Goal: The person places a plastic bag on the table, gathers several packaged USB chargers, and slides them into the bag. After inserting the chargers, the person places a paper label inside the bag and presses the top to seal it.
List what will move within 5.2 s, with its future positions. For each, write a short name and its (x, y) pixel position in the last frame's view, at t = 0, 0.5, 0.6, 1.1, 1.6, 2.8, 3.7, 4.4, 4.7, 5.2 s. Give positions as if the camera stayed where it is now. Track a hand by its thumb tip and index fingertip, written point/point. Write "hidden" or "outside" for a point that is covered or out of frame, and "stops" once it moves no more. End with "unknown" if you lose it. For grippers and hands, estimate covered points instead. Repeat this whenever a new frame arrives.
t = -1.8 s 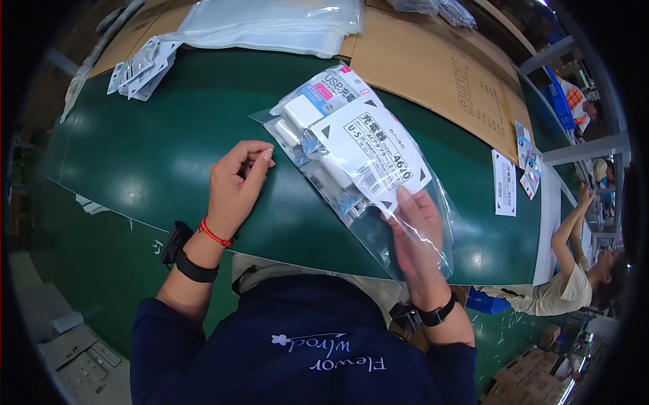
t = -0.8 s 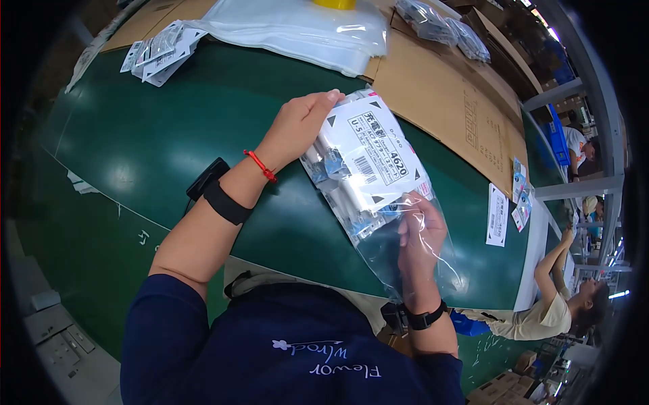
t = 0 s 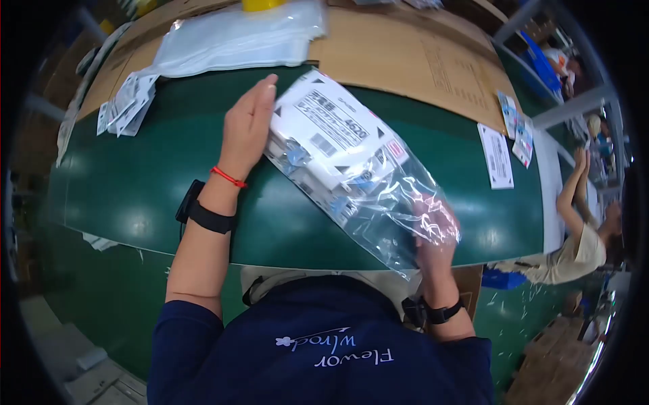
clear bag filled with packaged chargers: (345, 162) (379, 189) (379, 189) (373, 198) (377, 197) (363, 191) (331, 192) (329, 185) (329, 176) (323, 155)
white printed paper label: (328, 127) (350, 137) (350, 137) (343, 141) (343, 137) (312, 123) (320, 133) (329, 144) (333, 149) (336, 125)
left hand: (270, 88)/(274, 78) (374, 257)/(391, 240) (381, 285)/(394, 277) (394, 289)/(394, 290) (388, 295)/(396, 292) (342, 260)/(352, 252) (273, 250)/(273, 236) (309, 251)/(322, 234) (312, 250)/(322, 235) (280, 150)/(296, 159)
right hand: (417, 203)/(415, 193) (478, 261)/(481, 252) (443, 280)/(446, 272) (406, 300)/(411, 292) (426, 274)/(431, 271) (516, 271)/(524, 271) (421, 224)/(418, 181) (383, 239)/(362, 225) (380, 237)/(359, 222) (413, 139)/(384, 149)

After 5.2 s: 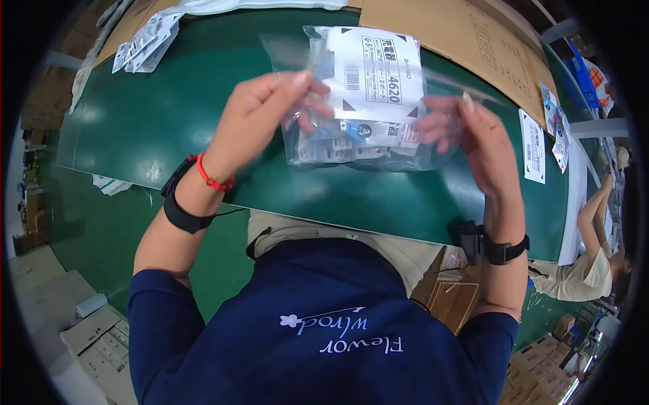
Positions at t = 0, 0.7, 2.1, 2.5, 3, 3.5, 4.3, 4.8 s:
clear bag filled with packaged chargers: (357, 101) (367, 81) (377, 77) (377, 79) (373, 87) stops
white printed paper label: (374, 74) (374, 64) (402, 58) (398, 61) (391, 62) (407, 62) (410, 79) (401, 75)
left hand: (311, 83)/(327, 99) (304, 20)/(312, 33) (304, 26)/(305, 26) (316, 29)/(327, 39) (328, 32)/(334, 39) (325, 36)/(327, 40) (323, 34)/(331, 43) (347, 25)/(330, 52)
right hand: (461, 99)/(426, 105) (441, 34)/(426, 42) (437, 21)/(431, 16) (387, 50)/(373, 34) (382, 60)/(375, 33) (373, 83)/(368, 68) (386, 55)/(382, 33) (437, 54)/(432, 43)

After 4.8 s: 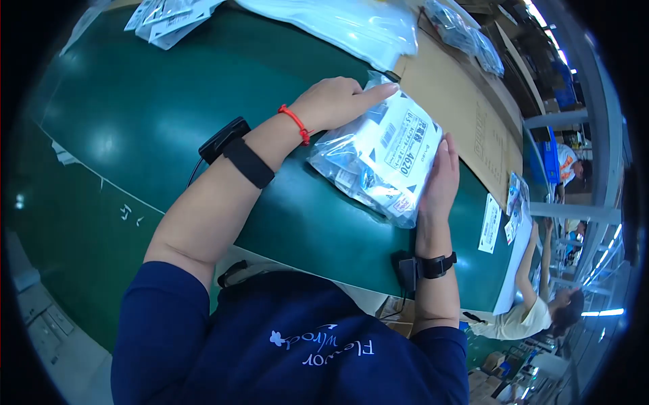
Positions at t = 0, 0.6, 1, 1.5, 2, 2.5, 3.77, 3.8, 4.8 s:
clear bag filled with packaged chargers: (380, 152) (414, 152) (442, 160) (448, 156) (418, 151) (402, 143) (414, 147) (414, 150) (502, 37)
left hand: (388, 95)/(354, 108) (404, 121)/(392, 94) (397, 115)/(392, 90) (364, 58)/(415, 101) (337, 37)/(400, 79) (373, 96)/(370, 99) (335, 81)/(344, 87) (334, 81)/(343, 87) (473, 0)/(470, 7)
right hand: (446, 143)/(441, 127) (441, 158)/(429, 133) (434, 171)/(426, 131) (422, 184)/(477, 158) (434, 155)/(419, 130) (447, 152)/(432, 132) (424, 137)/(397, 125) (424, 137)/(396, 124) (398, 136)/(385, 122)

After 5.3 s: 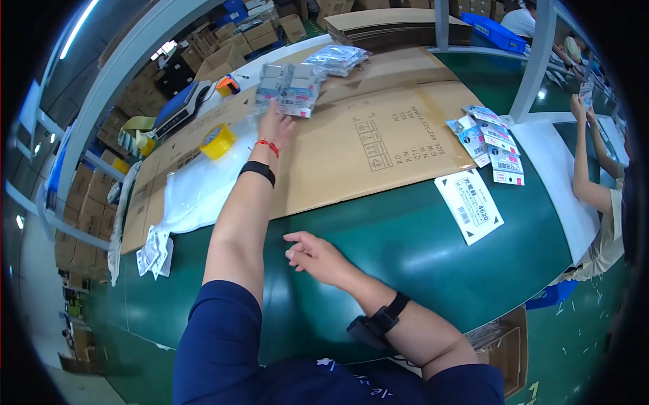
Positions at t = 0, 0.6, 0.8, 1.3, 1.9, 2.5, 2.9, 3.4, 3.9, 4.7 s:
clear bag filled with packaged chargers: (288, 90) (283, 93) (274, 85) (265, 90) stops
empty clear plastic bag: hidden hidden hidden hidden hidden hidden hidden (225, 136) (209, 164) (238, 274)
left hand: (271, 97)/(275, 104) (311, 119)/(282, 99) (293, 105)/(271, 92) (263, 119)/(246, 106) (230, 152)/(224, 145) (228, 150)/(227, 154) (230, 147)/(227, 150) (208, 134)/(211, 142) (189, 150)/(198, 149) (276, 256)/(258, 228)
right hand: (287, 254)/(284, 239) (291, 265)/(285, 254) (292, 269)/(284, 259) (294, 263)/(287, 253) unknown

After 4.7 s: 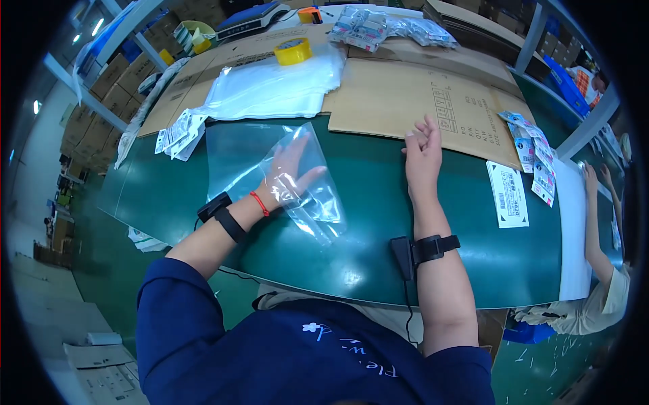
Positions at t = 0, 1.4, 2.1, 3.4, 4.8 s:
empty clear plastic bag: (272, 174) (327, 177) (349, 170) (358, 178) (358, 180)
left hand: (319, 169)/(311, 138) (400, 191)/(407, 155) (427, 202)/(445, 185) (334, 187)/(342, 156) (333, 209)/(344, 175)
right hand: (410, 133)/(428, 118) (431, 129)/(436, 117) (419, 125)/(421, 107) (384, 165)/(384, 147) (493, 125)/(509, 122)

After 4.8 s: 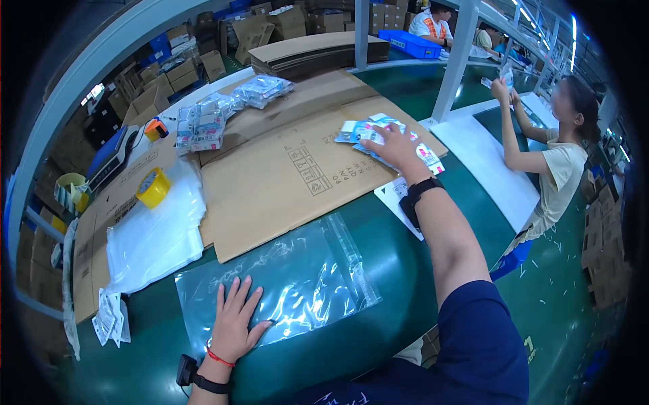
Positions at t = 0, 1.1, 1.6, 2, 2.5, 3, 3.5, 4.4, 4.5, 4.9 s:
packaged USB charger: (377, 145) (213, 219) (247, 265) (274, 292) (273, 295) (252, 290) (251, 275) (247, 279) (239, 295) (229, 254)
packaged USB charger: hidden (324, 192) (312, 188) (254, 268) (251, 266) (252, 338) (267, 321) (262, 335) (255, 344) (263, 345)
packaged USB charger: (357, 131) (357, 131) (357, 131) (357, 131) (357, 131) (357, 131) (357, 131) (275, 214) (270, 260) (269, 280)
left hand: (270, 325)/(259, 291) (215, 282)/(221, 260) (236, 270)/(250, 258) (245, 269)/(268, 259) (264, 292)/(265, 267) (230, 277)/(254, 261) (243, 277)/(246, 257) (222, 274)/(247, 254) (220, 275)/(248, 255) (233, 277)/(240, 255)
right hand: (361, 143)/(375, 127) (232, 244)/(216, 220) (309, 196)/(315, 176) (279, 291)/(251, 262) (291, 261)/(283, 222) (290, 297)/(253, 302) (271, 196)/(253, 163) (278, 282)/(257, 246) (282, 313)/(248, 294) (269, 326)/(248, 289)

